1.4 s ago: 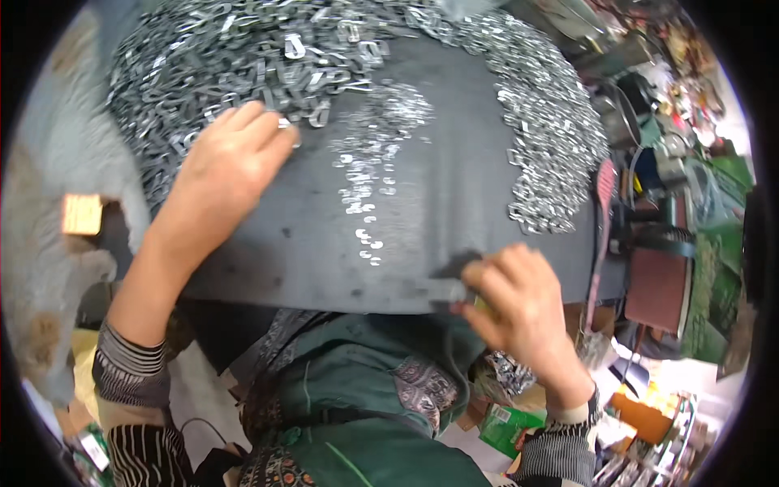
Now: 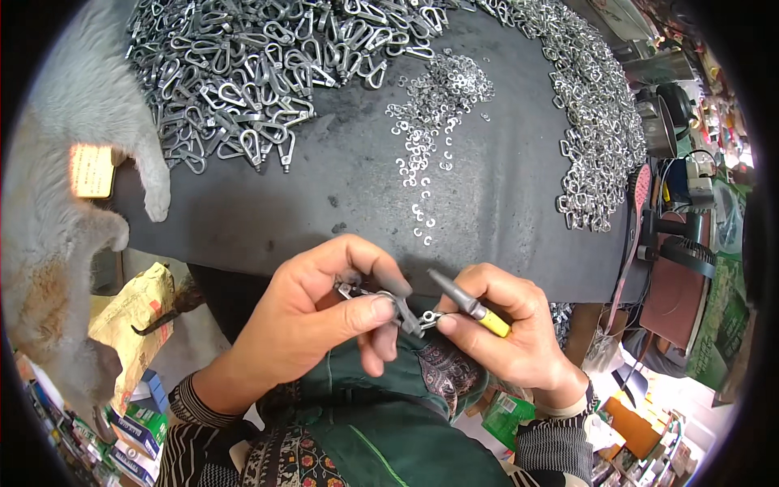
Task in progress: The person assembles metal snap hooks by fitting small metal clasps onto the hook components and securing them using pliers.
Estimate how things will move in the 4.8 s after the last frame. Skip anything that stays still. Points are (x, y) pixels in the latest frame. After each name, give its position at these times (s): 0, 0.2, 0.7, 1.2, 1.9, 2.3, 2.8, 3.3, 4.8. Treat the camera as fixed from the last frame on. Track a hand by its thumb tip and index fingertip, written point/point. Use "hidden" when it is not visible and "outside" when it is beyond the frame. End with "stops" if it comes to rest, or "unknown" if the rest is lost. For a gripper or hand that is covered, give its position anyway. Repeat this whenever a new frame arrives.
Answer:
yellow-handled needle-nose pliers: (470, 306) (467, 303) (480, 287) (471, 230) (483, 304) (484, 327) (572, 193) (502, 271) (477, 302)
metal snap hook: (399, 312) (403, 310) (402, 307) (395, 331) (391, 316) (392, 331) hidden hidden hidden
metal swivel ring: (431, 319) (432, 315) (440, 306) (425, 325) (421, 315) (414, 343) hidden hidden hidden
metal snap hook: (349, 290) (358, 308) (369, 316) hidden hidden hidden (336, 313) (407, 328) (379, 321)
metal swivel ring: hidden hidden hidden hidden hidden hidden hidden (466, 289) (405, 317)
left hand: (384, 303)/(392, 269) (398, 308)/(397, 290) (408, 313)/(405, 291) (397, 339)/(416, 320) (399, 321)/(408, 313) (405, 348)/(410, 341) (339, 311)/(342, 288) (411, 335)/(435, 284) (386, 330)/(396, 320)
right hand: (441, 321)/(443, 310) (445, 318)/(449, 303) (447, 309)/(452, 296) (475, 252)/(491, 217) (477, 319)/(500, 274) (479, 333)/(504, 299) (574, 203)/(581, 195) (473, 290)/(477, 278) (473, 311)/(495, 272)

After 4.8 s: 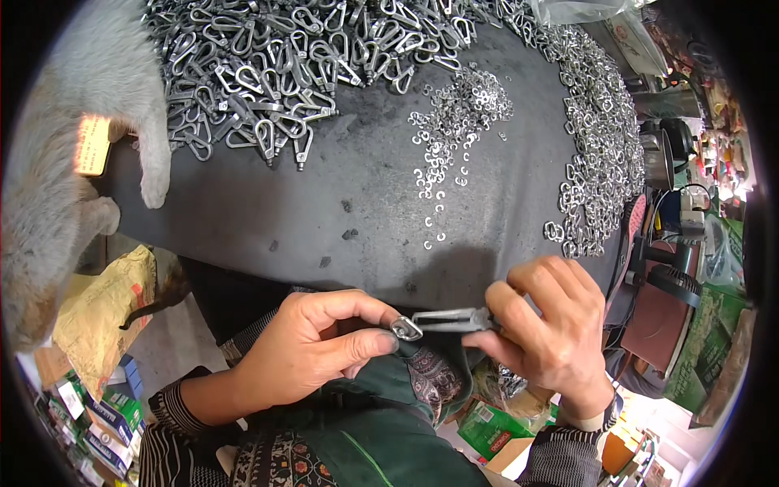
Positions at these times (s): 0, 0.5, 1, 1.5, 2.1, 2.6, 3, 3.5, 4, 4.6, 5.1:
yellow-handled needle-nose pliers: (480, 319) (464, 333) (491, 309) (555, 232) (474, 310) (473, 240) (473, 237) (482, 303) (476, 340) (557, 229) (484, 308)
metal snap hook: hidden hidden hidden (285, 123) (409, 312) (389, 346) (391, 332) (392, 319) (391, 343) hidden hidden
metal swivel ring: hidden hidden hidden hidden (439, 305) (419, 342) (420, 334) (423, 318) (414, 349) hidden hidden
metal snap hook: hidden hidden hidden hidden hidden hidden hidden hidden hidden (390, 346) (416, 321)
left hand: (386, 341)/(396, 331) (394, 352)/(406, 341) (298, 155)/(329, 133) (268, 110)/(291, 81) (410, 315)/(430, 291) (400, 354)/(410, 340) (398, 347)/(408, 331) (402, 331)/(411, 316) (404, 353)/(411, 341) (382, 345)/(413, 329) (415, 328)/(435, 309)
right hand: (474, 327)/(500, 290) (457, 344)/(483, 311) (500, 325)/(513, 299) (559, 244)/(567, 235) (440, 314)/(450, 301) (486, 260)/(498, 224) (495, 251)/(495, 214) (473, 318)/(499, 274) (473, 348)/(499, 321) (559, 236)/(567, 226) (457, 318)/(465, 300)

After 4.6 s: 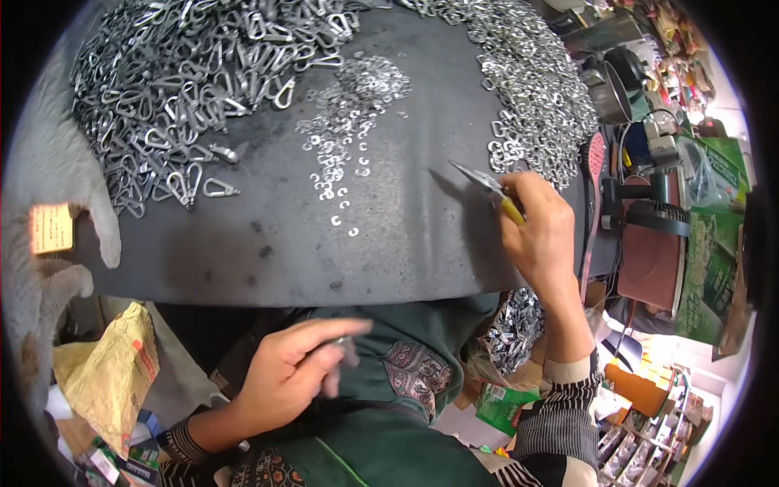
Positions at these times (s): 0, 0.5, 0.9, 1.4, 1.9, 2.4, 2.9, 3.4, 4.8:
yellow-handled needle-nose pliers: (497, 191) (412, 294) (391, 209) (392, 214) (396, 284) (399, 316) (507, 187) (515, 150) (395, 186)
metal snap hook: (342, 348) (352, 321) (344, 344) (312, 335) (306, 317) (311, 332) hidden hidden hidden
metal swivel ring: hidden (378, 312) (373, 339) (341, 327) (333, 310) (339, 333) hidden hidden hidden
metal snap hook: hidden hidden hidden hidden hidden hidden hidden (187, 175) (327, 338)
left hand: (333, 349)/(362, 328) (351, 327)/(371, 304) (347, 354)/(366, 337) (320, 347)/(329, 324) (313, 324)/(324, 312) (309, 352)/(320, 317) (214, 164)/(240, 123) (185, 182)/(197, 149) (343, 350)/(360, 330)
right hand: (502, 198)/(506, 185) (386, 310)/(391, 290) (410, 231)/(410, 192) (408, 232)/(409, 195) (391, 299)/(405, 252) (393, 330)/(411, 288) (509, 193)/(512, 177) (511, 160)/(519, 156) (408, 213)/(418, 171)

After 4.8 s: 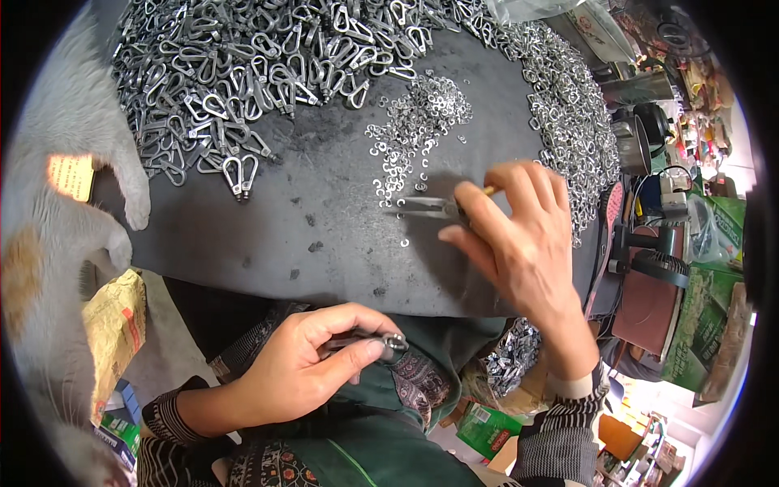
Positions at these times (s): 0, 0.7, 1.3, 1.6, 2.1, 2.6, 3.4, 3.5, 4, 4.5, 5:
yellow-handled needle-nose pliers: (450, 208) (438, 194) (469, 292) (471, 331) (532, 209) (509, 290) (468, 208) (466, 207) (489, 233) (473, 311) (443, 338)
metal snap hook: (363, 341) (351, 341) (380, 308) (384, 342) hidden hidden hidden hidden hidden hidden hidden
metal swivel ring: (394, 342) (382, 340) (409, 307) (408, 343) hidden hidden hidden hidden hidden hidden hidden
metal snap hook: hidden hidden hidden hidden (361, 344) (417, 307) (379, 343) (379, 342) (376, 334) (387, 327) hidden
metal swivel ring: hidden hidden hidden hidden hidden (444, 295) (407, 334) (407, 334) (404, 332) (415, 327) (395, 338)
left hand: (378, 355)/(395, 337) (361, 350)/(377, 334) (391, 314)/(403, 303) (389, 343)/(400, 336) (349, 338)/(359, 316) (406, 314)/(431, 280) (389, 346)/(398, 334) (389, 346)/(399, 334) (383, 344)/(397, 328) (394, 331)/(406, 319) (230, 200)/(266, 166)
right hand: (456, 235)/(475, 198) (455, 208)/(457, 174) (473, 313)/(494, 265) (472, 341)/(493, 312) (539, 217)/(541, 207) (446, 305)/(466, 280) (466, 225)/(488, 214) (464, 225)/(487, 215) (496, 245)/(517, 230) (470, 331)/(495, 286) (447, 350)/(461, 323)

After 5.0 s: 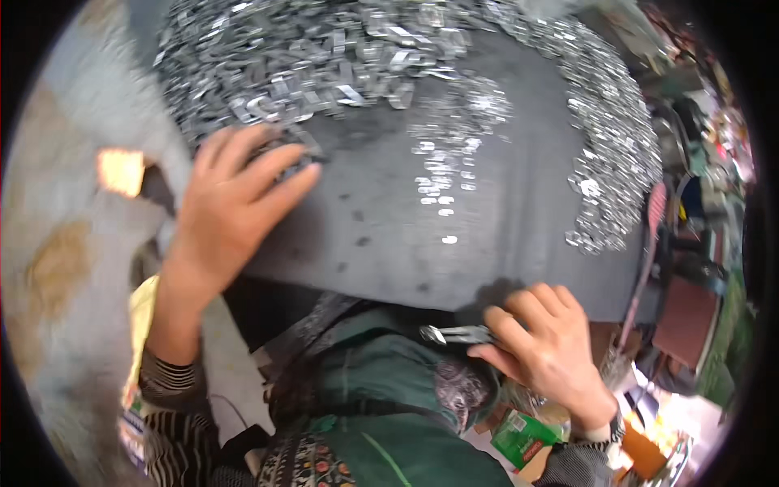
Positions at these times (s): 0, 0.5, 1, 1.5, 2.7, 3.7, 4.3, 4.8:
yellow-handled needle-nose pliers: (480, 335) (568, 179) (496, 305) (492, 283) (501, 320) (567, 238) (511, 301) (514, 183)
metal snap hook: hidden hidden (390, 314) (412, 332) (411, 326) hidden hidden hidden
metal swivel ring: hidden hidden (455, 310) (439, 331) (438, 331) hidden hidden hidden
metal snap hook: hidden hidden hidden hidden hidden (395, 339) (435, 299) (411, 345)
metal swivel ring: hidden hidden hidden hidden hidden hidden (460, 296) (442, 344)
left hand: (273, 196)/(306, 164) (284, 179)/(297, 155) (400, 326)/(417, 301) (419, 343)/(431, 326) (416, 336)/(427, 326) (390, 341)/(416, 316) (439, 306)/(462, 265) (418, 352)/(432, 342)
right hand: (483, 348)/(499, 320) (576, 189)/(587, 183) (462, 310)/(468, 300) (474, 318)/(501, 273) (498, 329)/(524, 291) (575, 248)/(579, 235) (462, 308)/(471, 285) (517, 202)/(530, 182)

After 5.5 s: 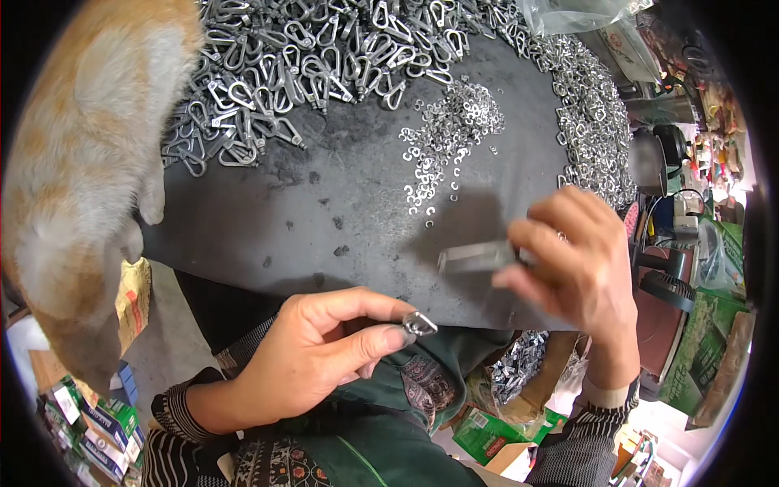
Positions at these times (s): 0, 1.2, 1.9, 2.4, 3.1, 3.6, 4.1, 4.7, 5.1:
yellow-handled needle-nose pliers: (502, 253) (568, 189) (529, 265) (480, 270) (447, 336) (465, 211) (481, 308) (523, 273) (571, 182)
metal snap hook: hidden hidden (263, 193) (353, 270) (399, 343) (381, 350) (384, 320) (380, 364) hidden
metal swivel ring: hidden hidden hidden (427, 270) (417, 318) (411, 347) (413, 320) (404, 354) hidden
metal snap hook: hidden hidden (241, 224) (328, 314) hidden hidden hidden hidden (381, 362)
left hand: (397, 337)/(414, 323) (235, 168)/(259, 138) (246, 196)/(245, 176) (320, 254)/(363, 219) (399, 342)/(420, 308) (390, 364)/(406, 341) (386, 328)/(404, 314) (377, 386)/(391, 349) (374, 366)/(394, 340)
right hand: (498, 270)/(525, 241) (566, 202)/(574, 195) (519, 270)/(524, 259) (428, 282)/(433, 268) (432, 348)/(442, 320) (470, 232)/(488, 207) (479, 321)/(504, 283) (536, 289)/(547, 271) (572, 194)/(576, 189)

